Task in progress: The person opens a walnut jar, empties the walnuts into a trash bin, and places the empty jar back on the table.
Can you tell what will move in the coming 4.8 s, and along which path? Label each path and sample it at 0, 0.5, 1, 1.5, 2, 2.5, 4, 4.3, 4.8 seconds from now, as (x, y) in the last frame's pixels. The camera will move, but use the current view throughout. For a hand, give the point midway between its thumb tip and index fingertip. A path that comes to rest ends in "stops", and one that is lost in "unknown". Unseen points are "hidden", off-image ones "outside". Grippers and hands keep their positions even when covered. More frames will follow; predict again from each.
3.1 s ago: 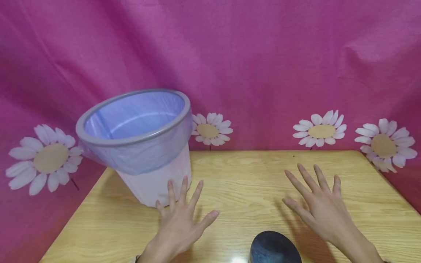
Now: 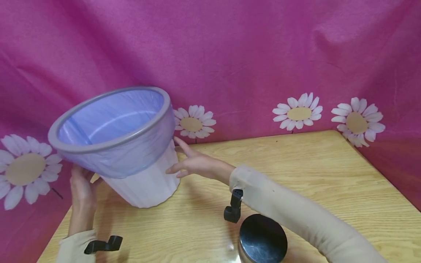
white trash bin with purple liner: (122, 148) (127, 148) (140, 148) (163, 145) (183, 144) (202, 141) (233, 135) stops
right hand: (175, 152) (180, 153) (191, 150) (210, 148) (229, 147) (246, 144) (269, 135) (271, 138) (280, 168)

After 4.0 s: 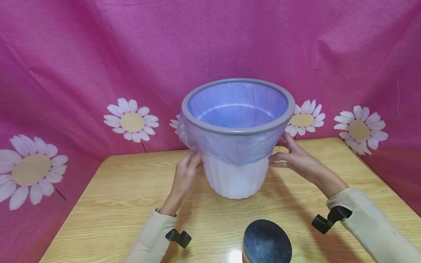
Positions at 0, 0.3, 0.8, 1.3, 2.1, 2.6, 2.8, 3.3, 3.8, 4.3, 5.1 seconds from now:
clear walnut jar with black lid: (267, 245) (267, 245) (267, 245) (267, 245) (266, 247) (265, 246) (264, 245) (263, 242) (250, 222) (243, 214) (236, 196)
left hand: (203, 150) (201, 149) (214, 184) (237, 222) (252, 243) (258, 239) (260, 239) (259, 234) (251, 219) (244, 212) (236, 193)
right hand: (272, 140) (274, 143) (282, 173) (278, 197) (267, 232) (265, 232) (265, 232) (261, 228) (246, 215) (238, 206) (228, 185)

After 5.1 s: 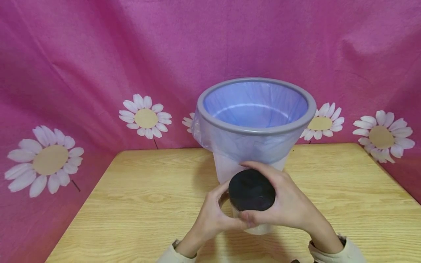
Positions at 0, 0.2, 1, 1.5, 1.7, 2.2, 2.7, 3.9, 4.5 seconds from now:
left hand: (250, 195) (250, 192) (250, 190) (251, 193) (251, 193) (248, 194) (246, 190) (254, 211) (251, 209)
right hand: (243, 186) (245, 180) (244, 178) (242, 181) (241, 180) (259, 179) (253, 198) (257, 199) (256, 203)

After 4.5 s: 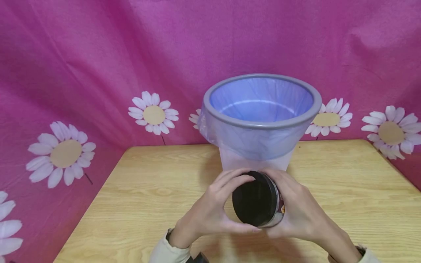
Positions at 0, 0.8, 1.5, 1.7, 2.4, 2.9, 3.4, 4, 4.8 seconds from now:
clear walnut jar with black lid: (259, 199) (253, 209) (252, 207) (257, 203) (255, 206) stops
right hand: (261, 196) (257, 207) (256, 204) (259, 201) (258, 205) stops

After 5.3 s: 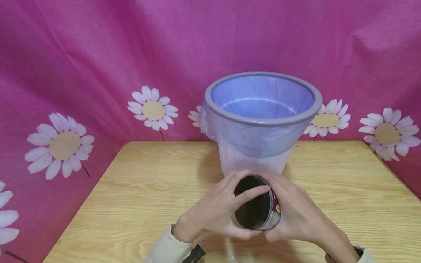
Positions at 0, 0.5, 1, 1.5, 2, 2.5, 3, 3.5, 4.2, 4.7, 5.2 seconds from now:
left hand: (263, 204) (263, 210) (260, 210) (258, 212) (254, 208) (252, 206) (250, 209) (251, 210) (253, 205) (252, 205) (256, 204)

